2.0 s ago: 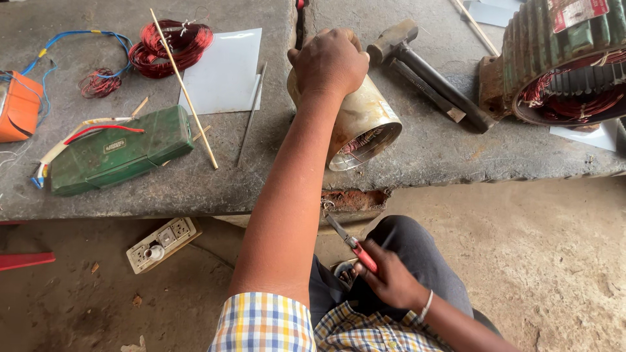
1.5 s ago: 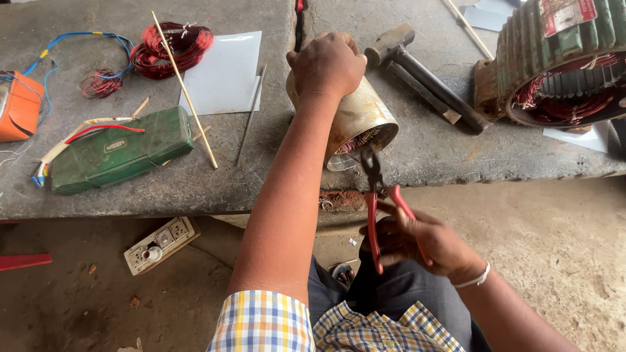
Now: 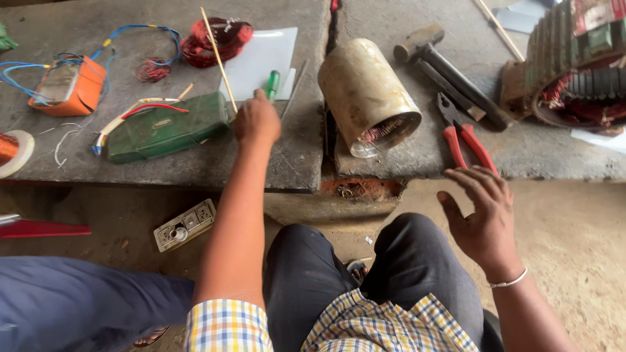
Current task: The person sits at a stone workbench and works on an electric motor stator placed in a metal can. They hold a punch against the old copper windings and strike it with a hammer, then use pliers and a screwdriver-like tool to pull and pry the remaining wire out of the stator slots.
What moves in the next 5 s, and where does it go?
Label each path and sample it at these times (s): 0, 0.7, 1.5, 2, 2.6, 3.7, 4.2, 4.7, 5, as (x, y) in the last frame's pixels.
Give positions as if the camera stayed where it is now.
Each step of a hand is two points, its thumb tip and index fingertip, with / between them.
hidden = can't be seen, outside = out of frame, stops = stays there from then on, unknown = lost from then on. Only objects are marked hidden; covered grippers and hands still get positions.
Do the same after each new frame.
cylindrical metal stator can: (368, 96) (368, 96) (381, 100) (382, 102) (391, 104) (395, 107) stops
green-handled screwdriver: (271, 90) (433, 232) (464, 170) (455, 157) (452, 171) (458, 170) (439, 188) (445, 185) (422, 199)
left hand: (265, 101)/(261, 96) (398, 133)/(413, 126) (413, 55)/(404, 54) (409, 56)/(401, 55) (412, 61)/(413, 55) (421, 67)/(429, 61) (422, 64)/(429, 61) (426, 67)/(440, 60) (421, 67)/(437, 58)
right hand: (443, 195)/(452, 173) (440, 261)/(438, 230) (472, 188)/(465, 165) (480, 176)/(458, 162) (459, 197)/(454, 172) (476, 196)/(467, 188) (442, 212)/(440, 185) (451, 211)/(446, 186) (423, 223)/(426, 198)

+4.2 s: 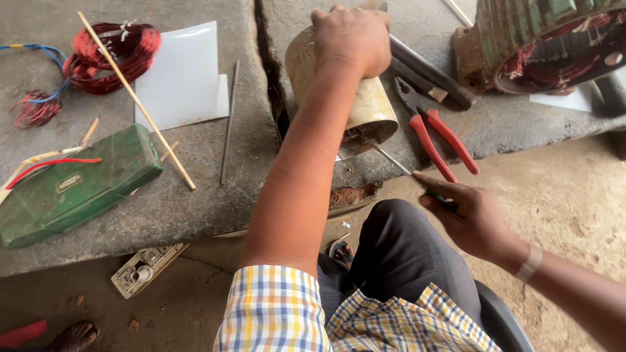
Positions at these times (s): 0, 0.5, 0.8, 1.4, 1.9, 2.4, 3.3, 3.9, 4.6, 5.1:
green-handled screwdriver: (412, 176) (416, 171) (394, 185) (413, 167) (395, 180) (416, 163) (412, 169) (403, 188) (415, 179) (412, 163)
left hand: (367, 42)/(374, 36) (372, 45)/(385, 35) (367, 45)/(382, 33) (383, 48)/(388, 39) (367, 42)/(379, 32) (383, 50)/(386, 42) (370, 37)/(378, 25) (372, 40)/(376, 26) (374, 41)/(377, 26) (371, 44)/(381, 30)
right hand: (420, 201)/(411, 172) (427, 198)/(417, 170) (400, 210)/(397, 182) (422, 191)/(414, 163) (405, 209)/(401, 180) (430, 186)/(420, 162) (424, 201)/(415, 167) (432, 199)/(412, 182) (430, 216)/(420, 177) (430, 199)/(414, 170)

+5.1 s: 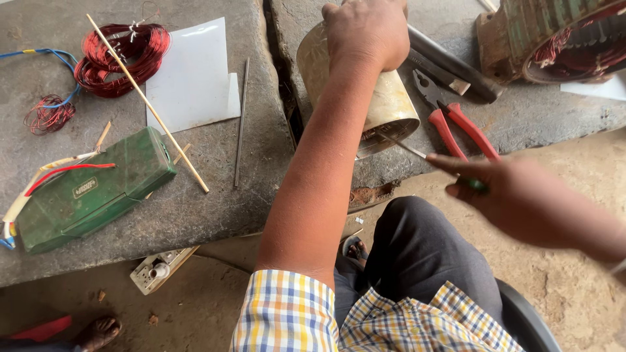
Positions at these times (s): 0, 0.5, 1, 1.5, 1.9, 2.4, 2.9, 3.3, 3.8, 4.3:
cylindrical metal stator can: (370, 92) (365, 91) (361, 90) (372, 90) (370, 91) (365, 94) (347, 95) (346, 97) (335, 97) (301, 104)
green-handled screwdriver: (430, 159) (426, 152) (423, 157) (409, 175) (421, 165) (412, 173) (405, 172) (399, 182) (395, 177) (385, 203)
left hand: (386, 35)/(396, 19) (381, 37)/(393, 27) (377, 37)/(389, 28) (394, 35)/(404, 23) (387, 31)/(395, 19) (377, 39)/(390, 24) (355, 40)/(366, 16) (355, 40)/(365, 18) (340, 43)/(341, 10) (269, 43)/(275, 36)
right hand: (451, 197)/(433, 166) (447, 178)/(431, 156) (444, 188)/(424, 158) (420, 209)/(414, 177) (445, 207)/(429, 169) (421, 208)/(417, 176) (421, 214)/(409, 171) (416, 223)/(405, 184) (406, 211)/(399, 179) (396, 226)/(391, 198)

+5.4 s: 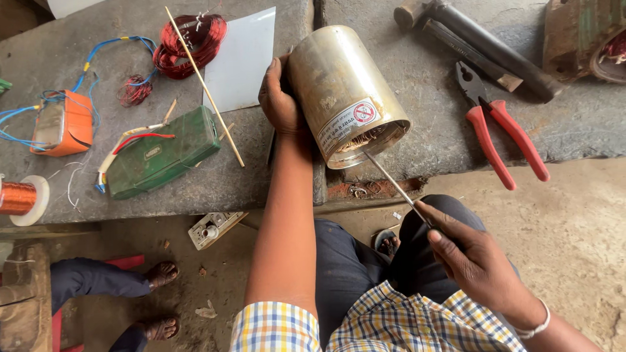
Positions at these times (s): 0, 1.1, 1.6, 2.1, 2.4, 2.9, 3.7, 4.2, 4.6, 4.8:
cylindrical metal stator can: (347, 96) (363, 99) (379, 102) (375, 95) (371, 94) (373, 98) (388, 91) (374, 94) (367, 94) (365, 95)
green-handled screwdriver: (410, 201) (421, 180) (450, 168) (409, 190) (402, 181) (442, 167) (429, 175) (419, 188) (425, 181) (437, 174)
left hand: (271, 63)/(292, 55) outside/(339, 4) (373, 25)/(362, 25) (365, 21)/(354, 17) (364, 23)/(354, 22) (365, 23)/(355, 24) (380, 21)/(370, 13) (369, 23)/(358, 15) (358, 22)/(349, 17) (356, 23)/(345, 21)
right hand: (432, 236)/(422, 205) (442, 209)/(431, 188) (453, 174)/(440, 163) (415, 223)/(414, 191) (411, 220)/(410, 184) (459, 180)/(451, 167) (449, 210)/(440, 189) (436, 225)/(429, 189) (441, 212)/(431, 182) (446, 198)/(435, 172)

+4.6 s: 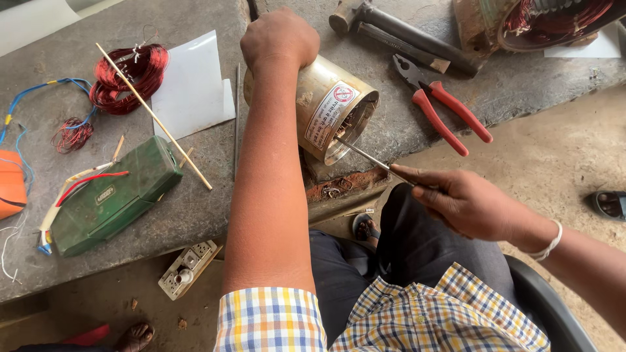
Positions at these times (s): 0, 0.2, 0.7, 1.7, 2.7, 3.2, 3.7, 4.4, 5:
cylindrical metal stator can: (319, 102) (317, 102) (316, 107) (314, 110) (317, 114) (320, 110) (317, 111) (313, 117) (333, 115)
green-handled screwdriver: (389, 169) (399, 160) (384, 200) (346, 195) (355, 190) (382, 186) (342, 198) (387, 210) (431, 189)
left hand: (296, 36)/(287, 33) (295, 38)/(284, 38) (293, 37)/(285, 39) (291, 43)/(282, 43) (297, 48)/(288, 47) (299, 45)/(292, 44) (294, 44)/(295, 43) (297, 50)/(297, 41) (310, 41)/(305, 45)
right hand: (410, 194)/(395, 169) (412, 180)/(397, 160) (391, 207)/(377, 199) (348, 216)/(352, 197) (350, 195)/(350, 189) (393, 188)/(376, 188) (343, 215)/(337, 211) (400, 225)/(380, 207) (434, 221)/(434, 196)

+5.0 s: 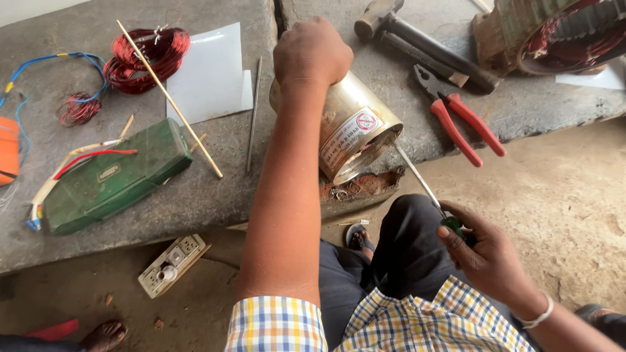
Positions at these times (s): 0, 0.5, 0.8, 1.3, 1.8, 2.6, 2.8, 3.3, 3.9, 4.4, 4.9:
cylindrical metal stator can: (344, 119) (372, 101) (378, 84) (356, 112) (359, 112) (362, 113) (362, 112) (362, 114) (359, 115) (363, 114) (353, 114)
green-handled screwdriver: (435, 201) (481, 223) (493, 69) (476, 136) (427, 200) (433, 181) (432, 175) (431, 166) (422, 185) (414, 191) (408, 189)
left hand: (331, 45)/(324, 49) outside (339, 17)/(332, 61) (359, 29)/(334, 50) (364, 29)/(341, 29) (370, 39)/(355, 39) (367, 40)/(355, 36) (371, 37)/(355, 34) (366, 42)/(354, 39) (375, 41)/(370, 37) (355, 38)/(348, 39)
right hand: (437, 232)/(437, 209) (458, 219)/(456, 212) (458, 99)/(462, 97) (452, 176)/(443, 162) (444, 234)/(438, 201) (450, 213)/(436, 181) (453, 206)/(430, 174) (452, 191)/(430, 168) (438, 220)/(423, 184) (428, 223)/(419, 189) (421, 223)/(412, 190)

